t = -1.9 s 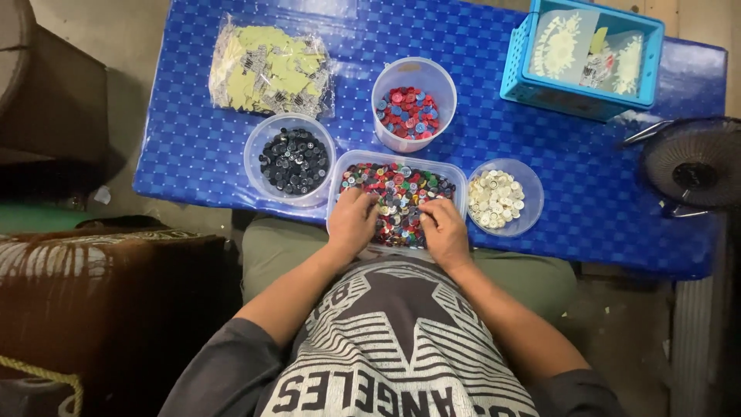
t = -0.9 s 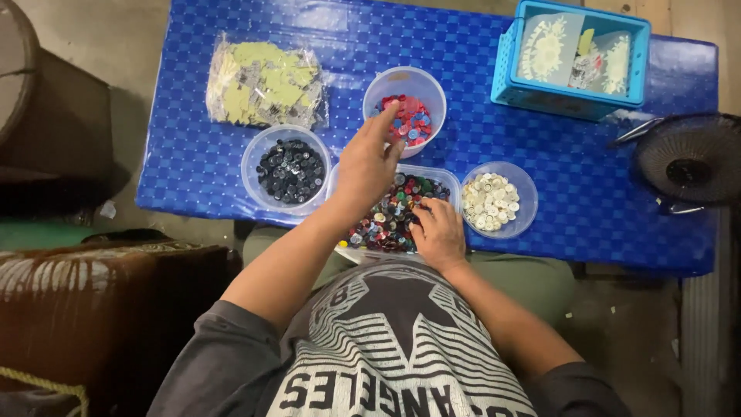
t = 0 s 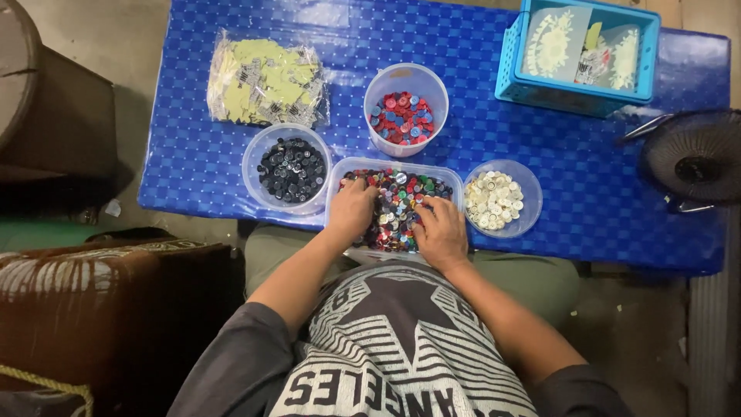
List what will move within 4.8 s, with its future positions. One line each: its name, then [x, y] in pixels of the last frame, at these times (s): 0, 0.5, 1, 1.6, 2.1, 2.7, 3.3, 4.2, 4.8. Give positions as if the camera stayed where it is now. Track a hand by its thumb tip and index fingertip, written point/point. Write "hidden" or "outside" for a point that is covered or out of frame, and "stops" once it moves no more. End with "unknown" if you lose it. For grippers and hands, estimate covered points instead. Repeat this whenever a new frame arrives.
left hand: [372, 198]/[370, 199] [363, 209]/[366, 207] [373, 196]/[365, 190] [373, 192]/[375, 198] [371, 187]/[377, 193] [394, 237]/[405, 229] [360, 215]/[362, 206] [367, 199]/[364, 202] [370, 205]/[363, 204]
right hand: [413, 224]/[417, 209] [412, 225]/[416, 212] [414, 224]/[417, 211] [413, 224]/[415, 211] [413, 224]/[416, 212] [396, 222]/[397, 221] [413, 150]/[420, 127] [412, 213]/[415, 200] [409, 216]/[405, 201]

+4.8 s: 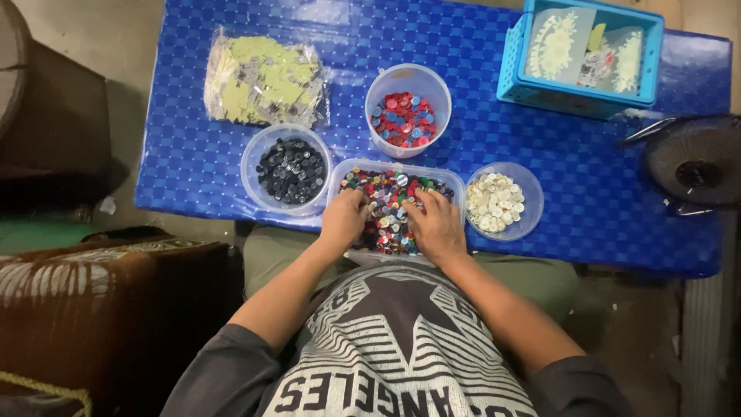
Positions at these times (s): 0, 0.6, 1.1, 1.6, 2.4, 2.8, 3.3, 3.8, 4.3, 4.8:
left hand: [371, 208]/[363, 207] [368, 218]/[361, 219] [369, 227]/[362, 221] [363, 222]/[362, 214] [323, 173]/[318, 159] [362, 212]/[364, 201] [365, 217]/[367, 207] [365, 217]/[365, 207] [366, 217]/[367, 207] [368, 219]/[370, 211]
right hand: [410, 219]/[406, 204] [409, 222]/[416, 220] [411, 217]/[413, 213] [382, 197]/[378, 187] [414, 223]/[416, 208] [419, 218]/[419, 205] [421, 215]/[423, 201] [409, 197]/[414, 188] [429, 201]/[419, 199] [374, 198]/[379, 198]

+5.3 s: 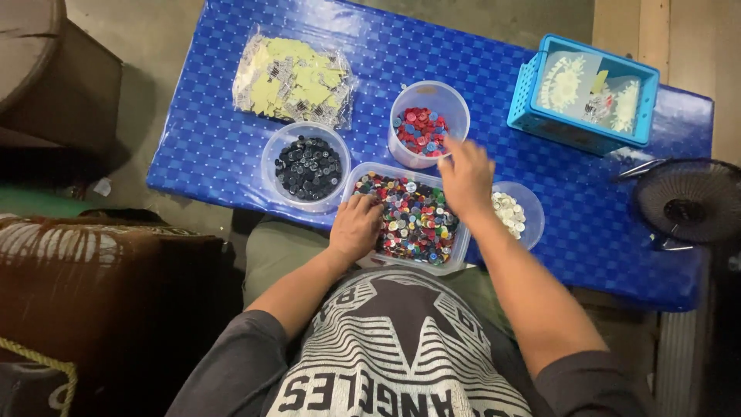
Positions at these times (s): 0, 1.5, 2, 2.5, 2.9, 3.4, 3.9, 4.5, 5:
left hand: [379, 217]/[381, 210] [413, 168]/[405, 170] [394, 209]/[394, 198] [388, 225]/[390, 214] [390, 226]/[390, 214] [388, 225]/[392, 215] [392, 224]/[393, 216] [392, 229]/[393, 223] [388, 223]/[390, 215]
right hand: [440, 160]/[444, 143] [431, 225]/[439, 213] [431, 224]/[437, 213] [437, 222]/[441, 212] [442, 222]/[444, 225] [444, 219]/[444, 218] [442, 218]/[435, 209] [430, 220]/[426, 218] [407, 192]/[400, 179]

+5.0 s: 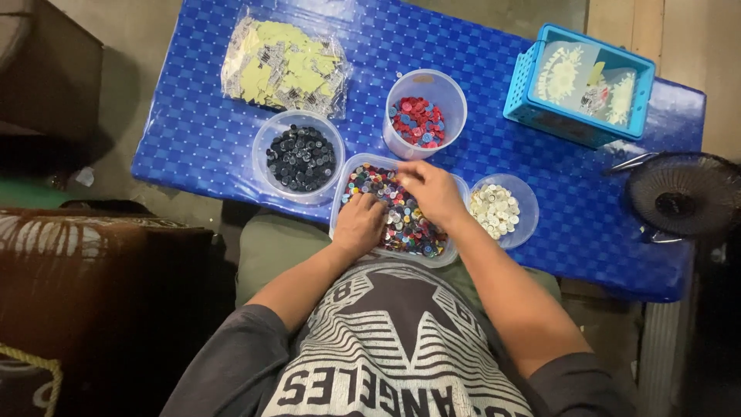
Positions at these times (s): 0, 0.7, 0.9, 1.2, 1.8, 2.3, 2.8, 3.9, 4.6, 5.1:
right hand: [404, 182]/[396, 169] [425, 222]/[420, 215] [422, 197]/[424, 184] [419, 192]/[424, 194] [410, 184]/[414, 190] [429, 206]/[428, 205] [411, 214]/[414, 213] [427, 215]/[429, 211] [443, 151]/[444, 164] [403, 192]/[404, 189]

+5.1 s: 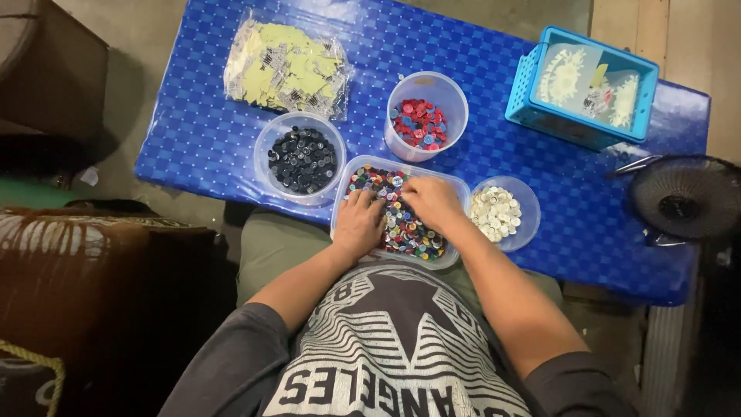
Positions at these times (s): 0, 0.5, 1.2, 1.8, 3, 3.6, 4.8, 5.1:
small black button: hidden hidden hidden [379, 196] [383, 180] hidden hidden hidden
left hand: [382, 219]/[383, 203] [386, 188]/[385, 179] [379, 198]/[381, 198] [374, 192]/[382, 196] [379, 179]/[383, 179] [299, 126]/[326, 142] [388, 217]/[385, 199] [386, 217]/[384, 199]
right hand: [403, 194]/[404, 192] [427, 216]/[430, 205] [423, 216]/[428, 207] [424, 218]/[428, 209] [425, 220]/[427, 209] [424, 219]/[428, 210] [437, 210]/[434, 203] [435, 214]/[433, 205]

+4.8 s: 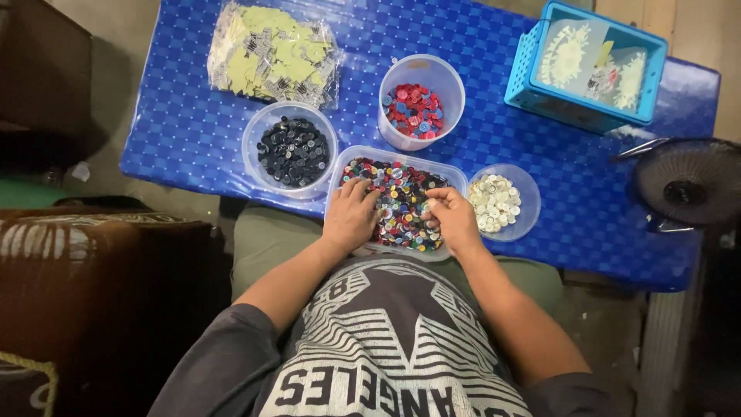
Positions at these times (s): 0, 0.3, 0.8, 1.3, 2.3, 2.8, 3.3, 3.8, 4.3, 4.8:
left hand: [382, 211]/[378, 192] [380, 210]/[377, 192] [373, 210]/[376, 197] [372, 207]/[375, 192] [382, 189]/[385, 171] [373, 197]/[378, 187] [384, 211]/[379, 201] [386, 202]/[373, 202] [386, 201]/[383, 193] [377, 205]/[375, 206]
right hand: [432, 202]/[429, 195] [430, 206]/[429, 197] [412, 213]/[410, 209] [436, 193]/[426, 190] [412, 225]/[415, 212] [411, 225]/[415, 212] [413, 225]/[415, 211] [412, 227]/[416, 212] [412, 226]/[416, 213] [410, 223]/[401, 203]

